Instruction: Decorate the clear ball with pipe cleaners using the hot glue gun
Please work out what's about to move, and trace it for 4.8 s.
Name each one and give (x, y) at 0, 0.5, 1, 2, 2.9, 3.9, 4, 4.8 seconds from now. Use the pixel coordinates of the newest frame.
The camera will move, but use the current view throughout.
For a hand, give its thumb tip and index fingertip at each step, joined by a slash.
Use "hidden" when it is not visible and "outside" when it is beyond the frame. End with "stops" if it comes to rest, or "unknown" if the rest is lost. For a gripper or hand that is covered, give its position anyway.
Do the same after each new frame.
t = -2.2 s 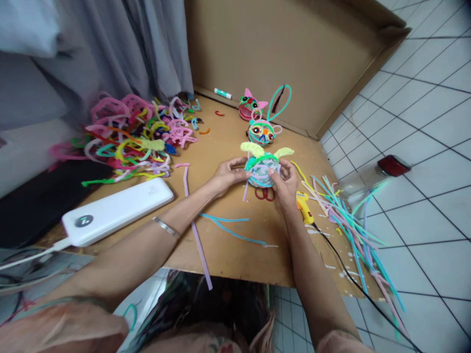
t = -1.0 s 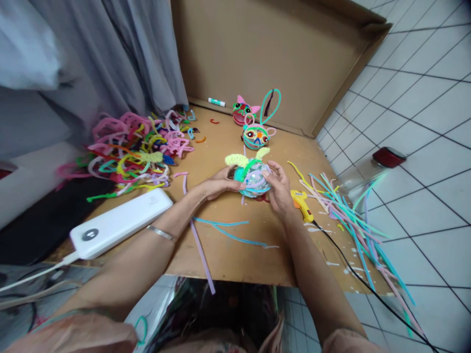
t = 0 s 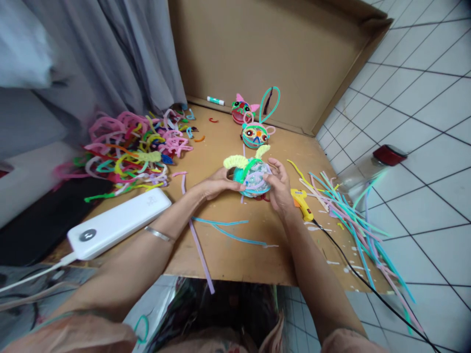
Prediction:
clear ball decorated with pipe cleaners and yellow ears: (254, 178) (254, 178) (248, 174) (254, 165) (248, 172) stops
left hand: (247, 190)/(250, 169) (248, 189)/(250, 170) (241, 187)/(243, 168) (248, 180)/(248, 155) (240, 183)/(240, 165) (239, 183)/(240, 166) (238, 183)/(239, 165) (244, 189)/(243, 165)
right hand: (262, 176)/(270, 162) (262, 174)/(269, 162) (255, 176)/(263, 165) (260, 174)/(271, 156) (253, 179)/(263, 161) (252, 179)/(261, 164) (252, 178)/(261, 164) (256, 176)/(261, 163)

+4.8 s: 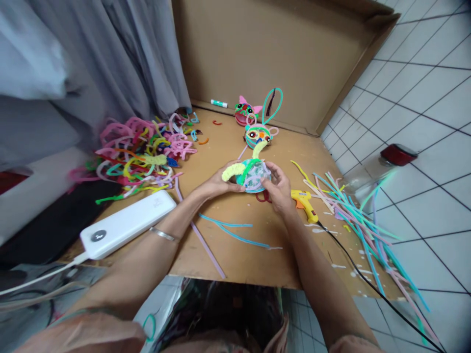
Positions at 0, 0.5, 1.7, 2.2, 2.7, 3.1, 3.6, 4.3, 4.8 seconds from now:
clear ball decorated with pipe cleaners and yellow ears: (252, 176) (253, 176) (250, 179) (250, 178) (249, 183) (247, 180) (248, 182) (241, 175) (239, 177)
yellow hot glue gun: (303, 200) (303, 200) (303, 200) (303, 200) (303, 200) (303, 200) (303, 200) (301, 195) (302, 189)
left hand: (247, 190)/(245, 166) (246, 190)/(244, 165) (240, 165)/(239, 155) (241, 166)/(233, 166) (243, 173)/(224, 173) (232, 185)/(246, 161) (238, 194)/(255, 169) (235, 192)/(241, 160) (236, 195)/(239, 161)
right hand: (259, 178)/(264, 165) (259, 177)/(265, 164) (254, 181)/(262, 162) (252, 180)/(262, 159) (258, 178)/(266, 158) (254, 175)/(260, 156) (254, 171)/(256, 155) (302, 187)/(308, 191) (299, 196)/(308, 197)

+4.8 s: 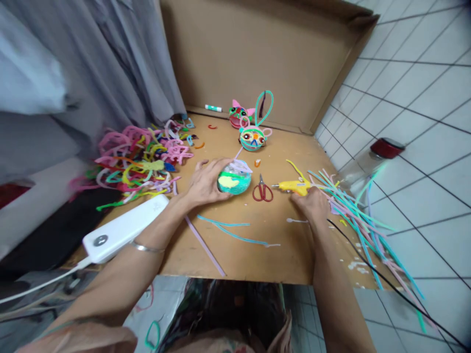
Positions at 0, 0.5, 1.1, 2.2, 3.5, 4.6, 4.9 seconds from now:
clear ball decorated with pipe cleaners and yellow ears: (235, 177) (236, 181) (236, 181) (237, 181) (239, 184) (245, 186) (248, 182)
yellow hot glue gun: (297, 186) (288, 177) (282, 177) (282, 177) (291, 186) hidden hidden
left hand: (232, 195)/(234, 162) (233, 198)/(235, 164) (234, 199)/(235, 165) (234, 199)/(236, 166) (230, 199)/(243, 170) (229, 188)/(249, 167) (228, 183)/(231, 171)
right hand: (295, 194)/(304, 195) (283, 186)/(290, 186) (279, 185)/(284, 184) (280, 186)/(284, 184) (288, 189)/(295, 192) (252, 184)/(252, 164) (256, 181)/(262, 170)

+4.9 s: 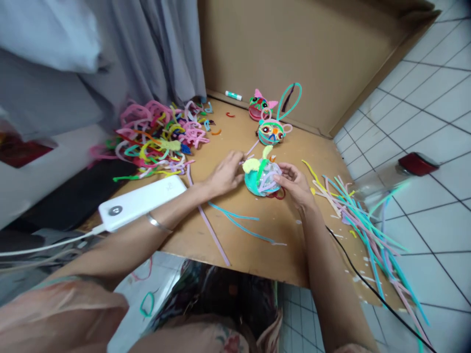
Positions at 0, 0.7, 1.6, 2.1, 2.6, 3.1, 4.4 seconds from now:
left hand: (243, 176)/(247, 164) (255, 168)/(252, 174) (256, 175)/(253, 178) (255, 174)/(251, 177) (257, 177)/(248, 174) (255, 177)/(247, 174) (255, 179)/(260, 179)
right hand: (273, 177)/(279, 168) (275, 170)/(285, 171) (273, 174)/(286, 173) (272, 173)/(286, 173) (271, 176)/(285, 174) (268, 177)/(282, 176) (273, 176)/(285, 178)

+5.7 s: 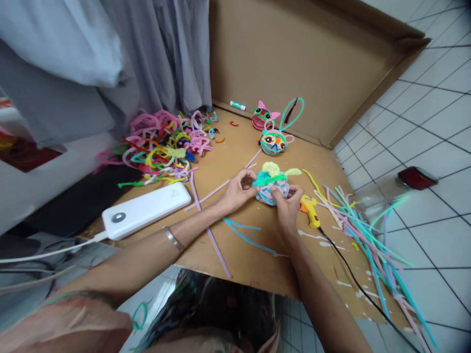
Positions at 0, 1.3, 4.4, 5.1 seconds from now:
clear ball decorated with pipe cleaners and yellow ears: (271, 187) (272, 187) (261, 182) (262, 181)
left hand: (264, 190)/(253, 182) (255, 189)/(262, 192) (252, 182)/(254, 167) (253, 183)/(255, 171)
right hand: (274, 187)/(287, 188) (274, 186)/(288, 188) (280, 190)/(278, 187) (267, 193)/(277, 188)

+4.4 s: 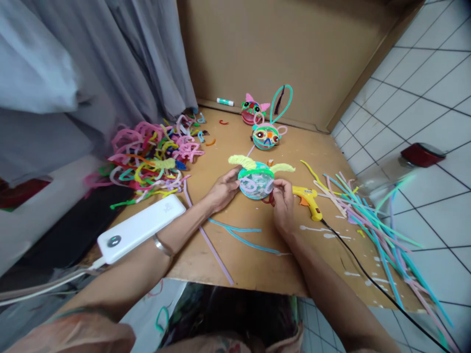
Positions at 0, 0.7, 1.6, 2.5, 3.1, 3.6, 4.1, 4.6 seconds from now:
right hand: (276, 187)/(274, 184) (263, 193)/(273, 185) unknown

